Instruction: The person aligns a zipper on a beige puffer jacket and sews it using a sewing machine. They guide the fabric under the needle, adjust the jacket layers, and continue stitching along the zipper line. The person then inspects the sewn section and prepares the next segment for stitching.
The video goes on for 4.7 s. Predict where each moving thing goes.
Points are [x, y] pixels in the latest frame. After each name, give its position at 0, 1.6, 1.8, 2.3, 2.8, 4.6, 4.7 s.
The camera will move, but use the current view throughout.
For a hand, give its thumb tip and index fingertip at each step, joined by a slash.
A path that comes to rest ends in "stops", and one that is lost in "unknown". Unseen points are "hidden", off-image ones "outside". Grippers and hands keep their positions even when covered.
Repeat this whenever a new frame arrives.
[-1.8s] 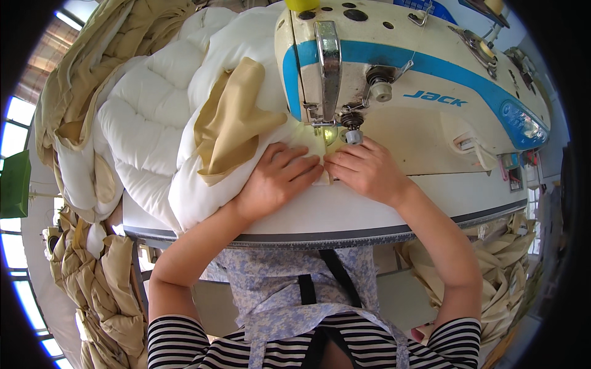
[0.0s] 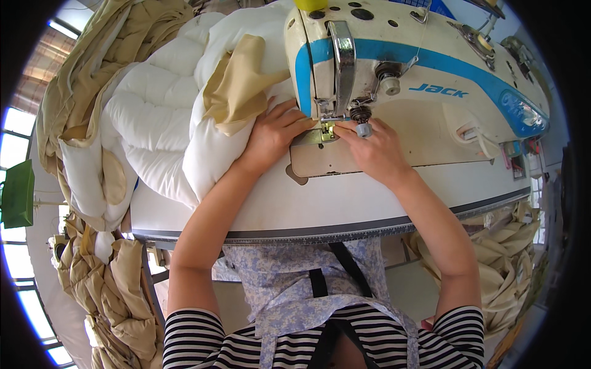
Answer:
beige puffer jacket with white quilted inside: [189, 111] [195, 199] [166, 205] [173, 201] [66, 181] [138, 237] [138, 239]
left hand: [299, 130]/[314, 121] [250, 289]/[247, 268] [223, 296]/[214, 278] [208, 304]/[198, 287] [50, 240]/[36, 233] [145, 86]/[129, 65] [163, 96]/[146, 69]
right hand: [350, 138]/[345, 134] [133, 195]/[96, 179] [141, 137]/[134, 128] [152, 123]/[156, 118] unknown

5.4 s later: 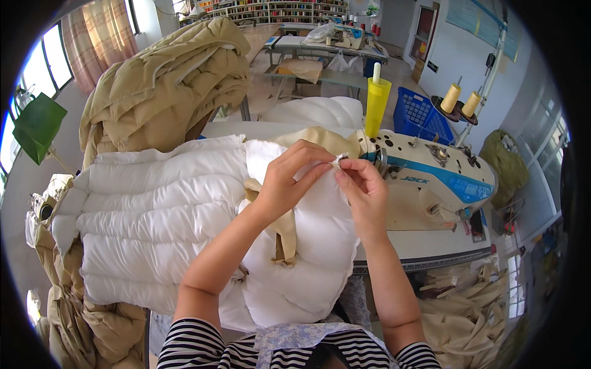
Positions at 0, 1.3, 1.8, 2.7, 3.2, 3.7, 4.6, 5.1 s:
beige puffer jacket with white quilted inside: [217, 226] [225, 221] [198, 221] [230, 238] [231, 248] [236, 248] [250, 251] [249, 250]
left hand: [324, 170]/[329, 160] [248, 59]/[246, 54] [165, 8]/[164, 5] [256, 62]/[251, 56] [322, 195]/[322, 190] [332, 204]/[333, 199] [333, 211]/[337, 206] [336, 210]/[334, 203]
right hand: [337, 172]/[339, 166] [297, 241]/[297, 232] [261, 242]/[271, 231] [332, 298]/[326, 302] [332, 219]/[342, 204] [349, 220]/[350, 214] [343, 223]/[349, 216] [348, 219]/[356, 214]

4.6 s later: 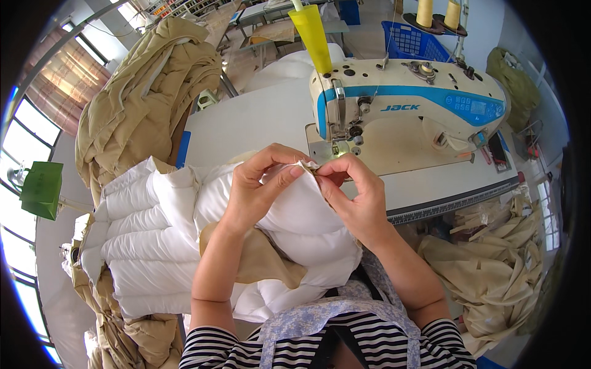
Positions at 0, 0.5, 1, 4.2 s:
beige puffer jacket with white quilted inside: [217, 235] [217, 234] [224, 237] [173, 244]
right hand: [317, 181]/[319, 171] [320, 175]/[326, 167] [319, 177]/[325, 165] [274, 241]/[290, 233]

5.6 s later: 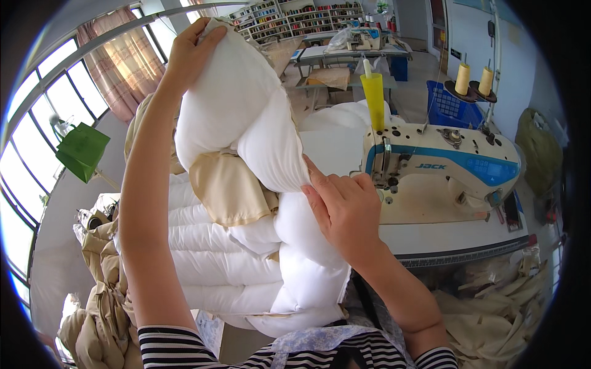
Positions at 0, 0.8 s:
left hand: [224, 29]/[222, 26] [192, 32]/[196, 31]
right hand: [307, 187]/[307, 171] [321, 170]/[321, 165]

